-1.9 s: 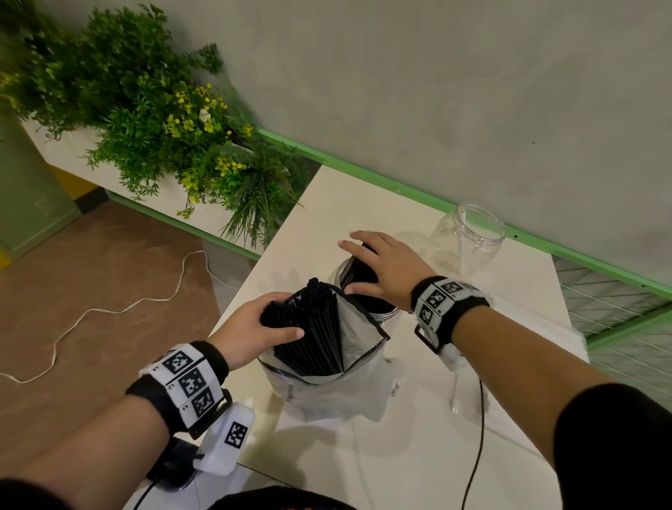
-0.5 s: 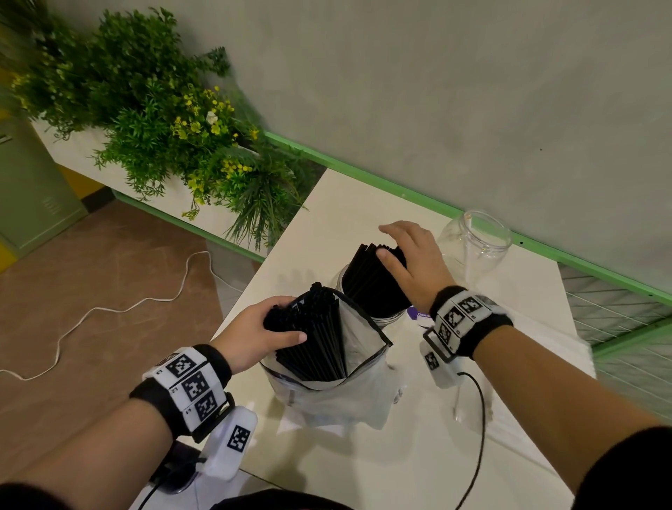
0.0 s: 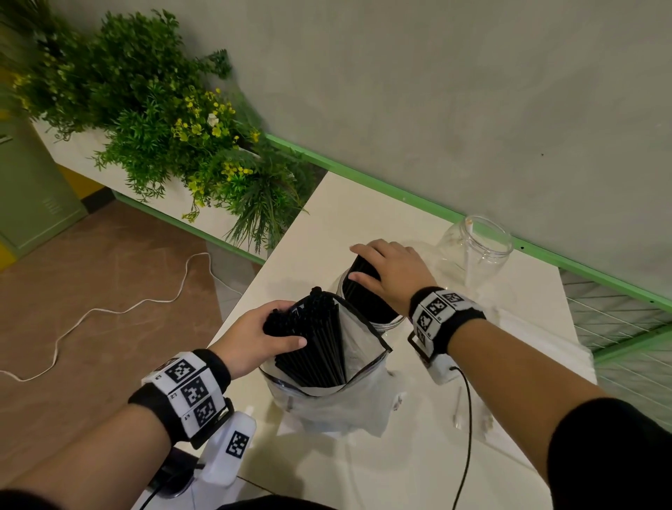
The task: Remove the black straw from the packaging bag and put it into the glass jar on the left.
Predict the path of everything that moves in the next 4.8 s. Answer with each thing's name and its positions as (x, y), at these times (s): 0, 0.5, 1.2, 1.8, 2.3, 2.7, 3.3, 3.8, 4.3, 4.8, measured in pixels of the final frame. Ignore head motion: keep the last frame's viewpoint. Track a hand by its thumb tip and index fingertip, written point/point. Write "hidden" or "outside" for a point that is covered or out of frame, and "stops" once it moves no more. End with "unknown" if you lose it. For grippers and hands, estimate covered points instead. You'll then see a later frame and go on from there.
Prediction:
translucent plastic packaging bag: (332, 383) (331, 386) (313, 409) (331, 397) (333, 392) (332, 392) stops
bundle of black straws: hidden hidden (335, 357) (387, 317) (408, 286) (436, 256) (421, 268) (399, 289) hidden hidden
left hand: (305, 339)/(304, 309) (305, 340)/(305, 310) (305, 356)/(309, 322) (310, 344)/(311, 315) (309, 339)/(307, 311) (307, 336)/(306, 309) (303, 339)/(302, 311) (302, 339)/(299, 310) (305, 339)/(304, 309) (304, 338)/(305, 309)
right hand: (352, 273)/(353, 248) (353, 285)/(360, 257) (310, 361)/(324, 347) (385, 275)/(401, 257) (427, 232)/(454, 200) (481, 207)/(521, 182) (444, 229)/(478, 201) (388, 262)/(388, 252) (386, 266)/(368, 255) (372, 276)/(364, 270)

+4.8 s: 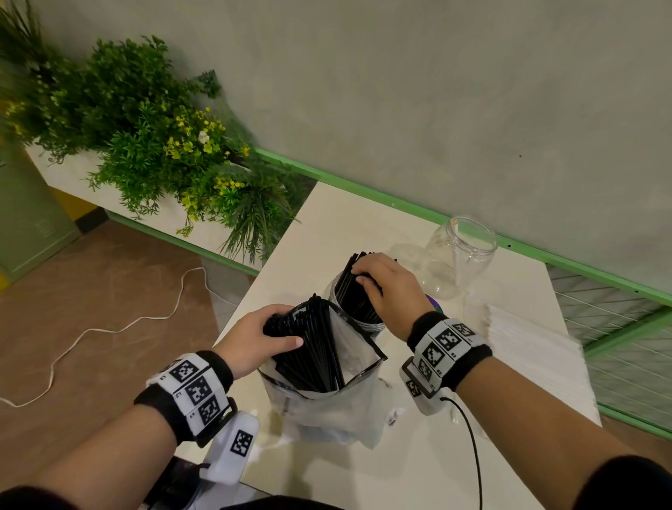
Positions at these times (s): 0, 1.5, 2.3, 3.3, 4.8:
right hand: (362, 277)/(354, 272) (363, 317)/(364, 275) (339, 284)/(371, 232) (344, 258)/(350, 246) (338, 274)/(350, 253)

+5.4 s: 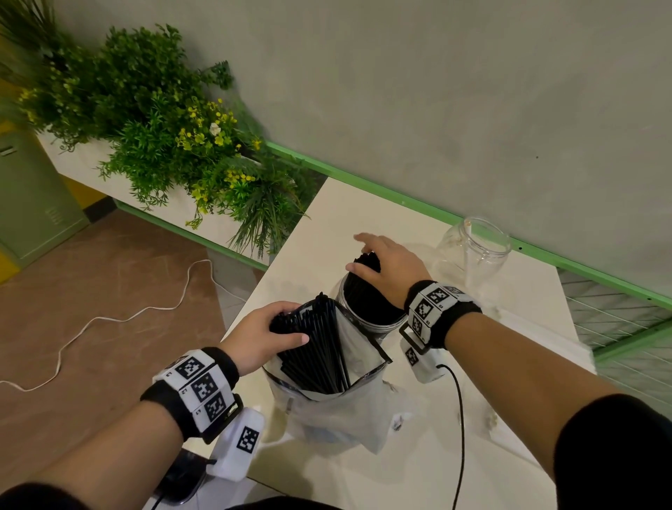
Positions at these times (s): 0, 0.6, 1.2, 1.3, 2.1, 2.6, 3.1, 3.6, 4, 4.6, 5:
translucent plastic packaging bag: (333, 396) (333, 397) (316, 403) (316, 407) (317, 414) (319, 397) (328, 391) (332, 390) (330, 391) (328, 386) (323, 387)
bundle of black straws: hidden hidden hidden hidden hidden (351, 346) (375, 325) (391, 322) (383, 328) (435, 265) (443, 259)
left hand: (305, 337)/(305, 311) (308, 339)/(307, 311) (311, 342)/(309, 322) (312, 345)/(313, 328) (324, 371)/(316, 332) (320, 338)/(314, 320) (315, 323)/(308, 311) (314, 325)/(310, 314) (312, 325)/(308, 314) (308, 317)/(303, 307) (305, 318)/(301, 309)
right hand: (351, 261)/(355, 238) (351, 266)/(353, 252) (319, 391)/(337, 331) (310, 401)/(335, 323) (307, 377)/(316, 340) (325, 353)/(329, 338) (362, 308)/(384, 289) (384, 293)/(383, 298) (383, 299)/(415, 254) (467, 214)/(515, 187) (479, 210)/(531, 186)

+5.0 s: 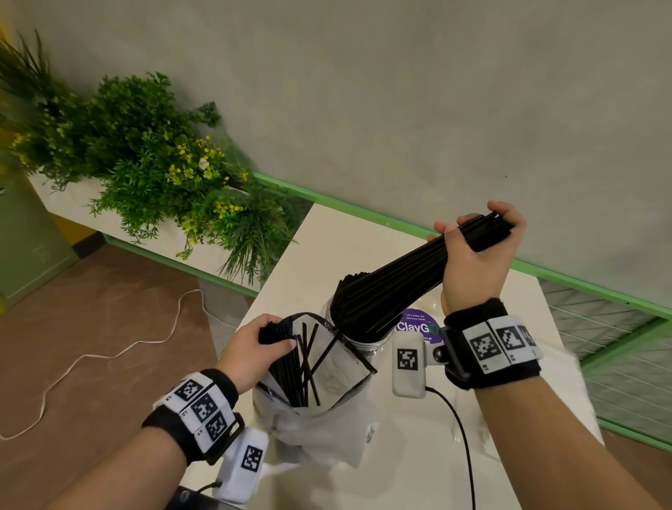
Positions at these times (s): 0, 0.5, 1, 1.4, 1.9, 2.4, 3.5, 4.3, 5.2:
bundle of black straws: (418, 276) (430, 275) (411, 271) (391, 284) (373, 304) (368, 309) hidden hidden hidden
right hand: (446, 229)/(487, 206) (465, 224)/(512, 201) (438, 225)/(471, 194) (406, 247)/(424, 217) (358, 280)/(358, 271) (380, 272)/(364, 268) (372, 321)/(353, 292) (335, 320)/(332, 276) (348, 329)/(349, 276)

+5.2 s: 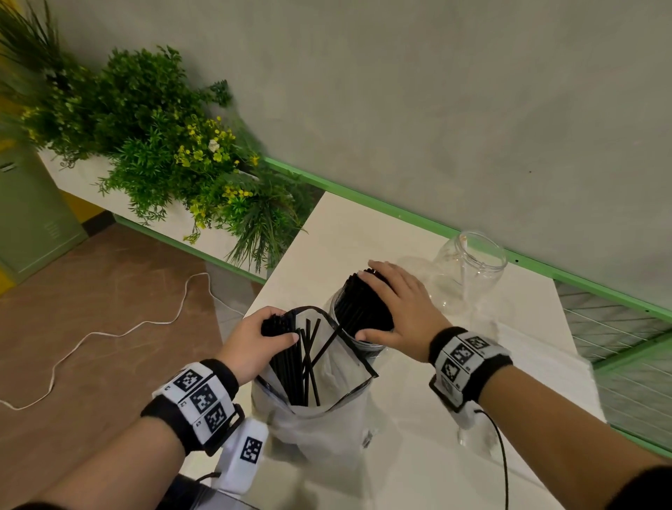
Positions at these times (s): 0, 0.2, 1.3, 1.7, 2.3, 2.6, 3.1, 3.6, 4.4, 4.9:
translucent plastic packaging bag: (314, 404) (315, 405) (308, 411) (310, 416) (307, 435) (312, 441) (317, 437) (319, 413) (317, 413) (330, 442)
bundle of black straws: (287, 359) (288, 358) (283, 363) (284, 364) (295, 382) (308, 379) (323, 382) (347, 370) (358, 385) (362, 403)
left hand: (297, 334)/(292, 322) (299, 333)/(295, 322) (294, 337)/(289, 324) (294, 337)/(290, 327) (309, 357)/(303, 342) (322, 358)/(316, 345) (305, 364)/(327, 335) (310, 340)/(313, 318) (287, 356)/(302, 329) (304, 463)/(310, 401)
right hand: (358, 329)/(361, 272) (338, 304)/(341, 265) (351, 295)/(342, 290) (350, 302)/(347, 282) (303, 394)/(319, 357) (293, 395)/(324, 351) (295, 380)/(322, 341) (332, 359)/(346, 328) (354, 367)/(351, 362) (361, 381)/(382, 356)

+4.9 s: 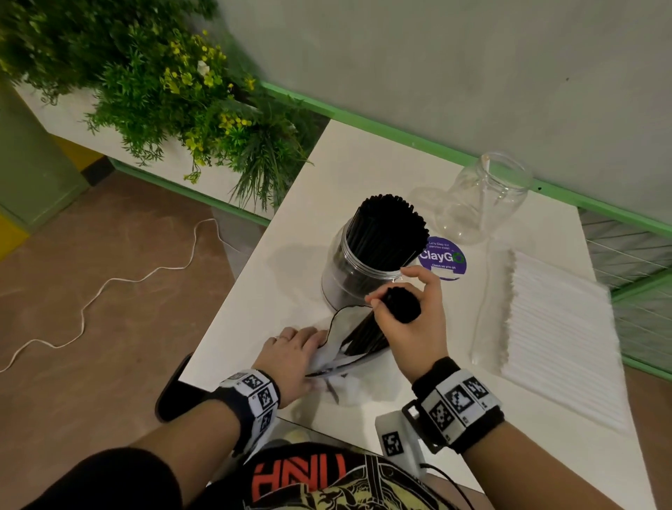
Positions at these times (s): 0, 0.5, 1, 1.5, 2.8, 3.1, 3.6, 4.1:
bundle of black straws: (378, 322) (424, 268) (464, 199) (433, 200) (410, 216) (400, 229) hidden hidden
left hand: (322, 381)/(325, 327) (323, 368)/(315, 318) (367, 290)/(325, 220) (396, 275)/(368, 215) (392, 204)/(401, 160) (383, 201)/(399, 195) (353, 251)/(352, 209) (371, 256)/(351, 208)
right hand: (376, 302)/(398, 275) (426, 232)/(433, 226) (503, 140)/(519, 136) (449, 156)/(459, 151) (408, 200)/(446, 156) (413, 203)/(421, 169) (382, 223)/(379, 189) (388, 259)/(419, 193)

